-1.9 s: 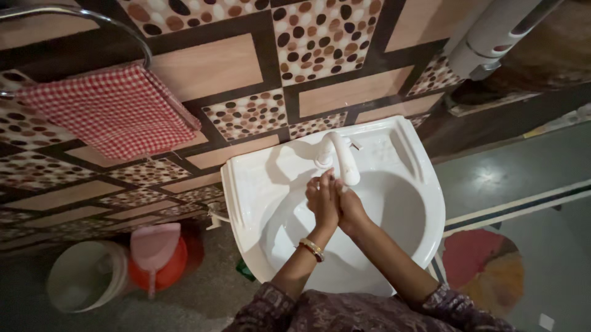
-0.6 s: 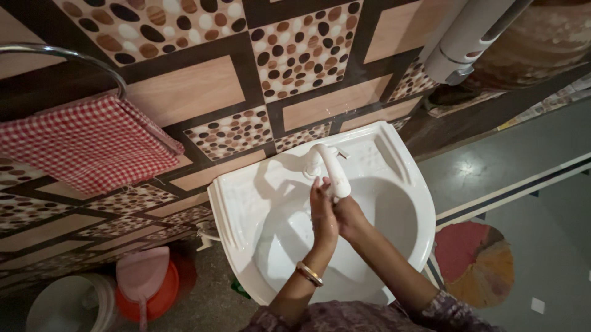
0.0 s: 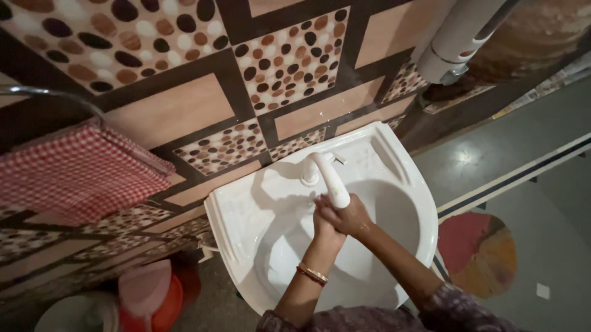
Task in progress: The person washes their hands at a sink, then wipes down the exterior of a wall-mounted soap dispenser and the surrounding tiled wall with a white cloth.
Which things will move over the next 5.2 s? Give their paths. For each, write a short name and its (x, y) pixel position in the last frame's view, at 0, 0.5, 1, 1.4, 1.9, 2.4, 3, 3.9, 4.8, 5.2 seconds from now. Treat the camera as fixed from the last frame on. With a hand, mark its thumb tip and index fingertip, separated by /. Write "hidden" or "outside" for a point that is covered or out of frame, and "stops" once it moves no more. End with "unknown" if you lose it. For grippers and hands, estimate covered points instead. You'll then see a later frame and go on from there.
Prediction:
small tap handle: (339, 160) (344, 163) (347, 137) stops
left hand: (320, 195)/(335, 190) (332, 198)/(336, 194) (338, 199)/(336, 188) (347, 206)/(322, 190) (347, 201)/(345, 204) (360, 210)/(336, 194) (336, 216)/(325, 216) (308, 232)/(332, 223) (322, 213)/(339, 209) (367, 202)/(364, 195)
right hand: (320, 209)/(322, 201) (348, 171)/(353, 169) (336, 173)/(326, 184) (329, 190)/(323, 195) (344, 186)/(339, 199) (344, 197)/(332, 198) (320, 214)/(325, 221) (340, 243)/(332, 232) (353, 205)/(350, 206) (455, 75)/(461, 63)

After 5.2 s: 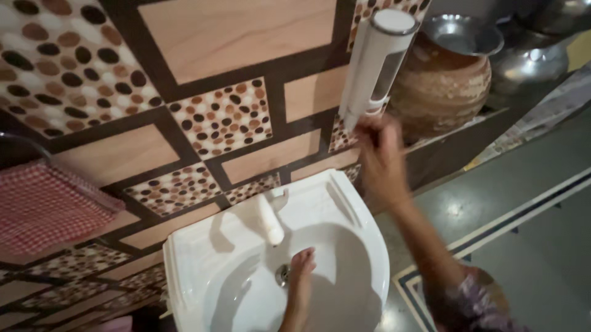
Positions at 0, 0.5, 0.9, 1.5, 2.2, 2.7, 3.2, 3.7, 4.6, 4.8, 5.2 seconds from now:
small dark maroon cloth: hidden (382, 6) (376, 15) (413, 5) (427, 17) (409, 5) (398, 89) (376, 143) (474, 251) (505, 259) (476, 276)
left hand: (310, 255)/(311, 249) (381, 103)/(344, 62) (408, 77)/(367, 42) (403, 74)/(368, 31) (416, 36)/outside (395, 54)/(357, 18) (370, 98)/(343, 76) (370, 149)/(359, 122) (449, 230)/(443, 211) (462, 239)/(454, 224) (436, 266)/(430, 255)
right hand: (363, 141)/(365, 131) (376, 6)/outside (397, 9)/(384, 1) (424, 13)/(412, 2) (419, 32)/outside (419, 22)/outside (386, 95)/(398, 72) (376, 154)/(376, 135) (469, 254)/(469, 237) (499, 260)/(499, 246) (473, 279)/(471, 268)

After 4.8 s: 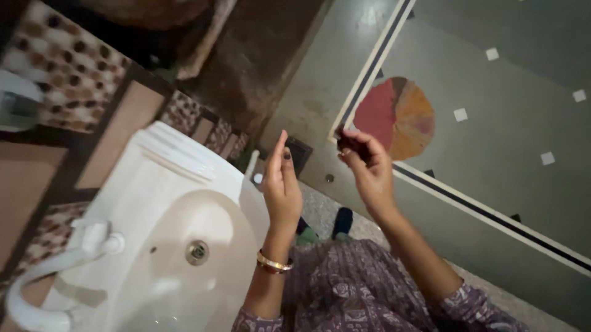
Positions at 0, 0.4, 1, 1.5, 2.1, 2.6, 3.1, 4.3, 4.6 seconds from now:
small dark maroon cloth: (352, 147) (353, 158) (283, 165) (278, 162) (283, 164) (292, 160) (288, 157) outside outside
round white dispenser lid with chrome rim: (258, 178) (258, 178) (258, 178) (258, 178) (255, 170) (282, 154) (269, 149) outside outside
left hand: (287, 155)/(283, 134) (313, 166)/(309, 153) (268, 172)/(263, 172) (259, 164)/(244, 165) (261, 162)/(251, 162) (270, 145)/(271, 142) (259, 152)/(258, 141) outside outside
right hand: (346, 150)/(344, 133) (351, 163)/(348, 151) (286, 161)/(279, 157) (271, 158)/(277, 158) (277, 162)/(282, 158) (287, 155)/(292, 151) (279, 159)/(279, 152) outside unknown

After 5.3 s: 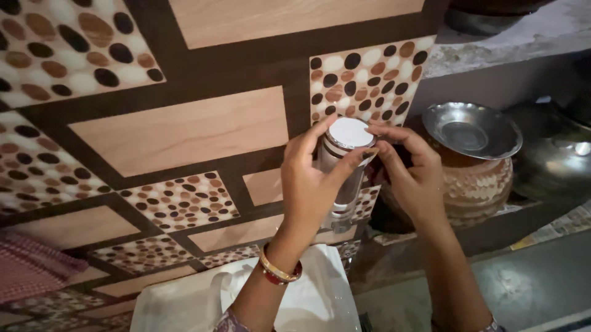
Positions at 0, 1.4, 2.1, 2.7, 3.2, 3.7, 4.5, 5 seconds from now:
small dark maroon cloth: (386, 157) (366, 169) hidden hidden (381, 143) hidden hidden hidden
left hand: (362, 155)/(333, 117) (335, 149)/(322, 111) (305, 220)/(313, 193) (315, 221)/(310, 202) (334, 215)/(324, 191) (342, 205)/(324, 184) (349, 183)/(309, 146) (333, 206)/(322, 174)
right hand: (381, 142)/(374, 132) (383, 140)/(381, 129) (336, 206)/(341, 186) (332, 203)/(322, 188) (380, 165)/(398, 135) (383, 195)/(383, 153) (362, 200)/(351, 196) (357, 141)/(372, 112)

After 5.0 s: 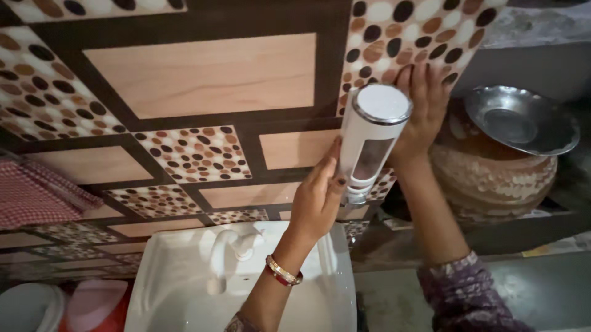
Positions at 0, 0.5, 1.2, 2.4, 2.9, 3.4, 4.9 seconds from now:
left hand: (343, 176)/(336, 140) (295, 199)/(286, 164) (208, 216)/(216, 185) (140, 231)/(137, 206) (105, 243)/(100, 222) (132, 244)/(123, 223) (226, 190)/(237, 176)
right hand: (381, 107)/(403, 74) (312, 193)/(316, 173) (252, 156)/(250, 133) (99, 133)/(107, 75) (209, 188)/(179, 181) (180, 196)/(153, 179) (253, 171)/(238, 152)

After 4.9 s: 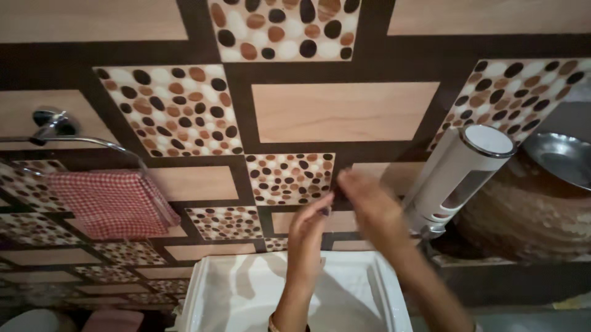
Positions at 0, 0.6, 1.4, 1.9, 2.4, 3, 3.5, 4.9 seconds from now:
left hand: (323, 210)/(329, 197) (269, 214)/(267, 196) (195, 245)/(194, 230) (163, 285)/(161, 267) (156, 300)/(154, 283) (164, 295)/(166, 279) (184, 271)/(185, 258) (272, 231)/(271, 219)
right hand: (354, 192)/(344, 174) (259, 142)/(251, 106) (198, 173)/(176, 137) (172, 215)/(148, 185) (261, 229)/(231, 225) (190, 243)/(157, 243) (277, 191)/(274, 176) (383, 213)/(394, 199)

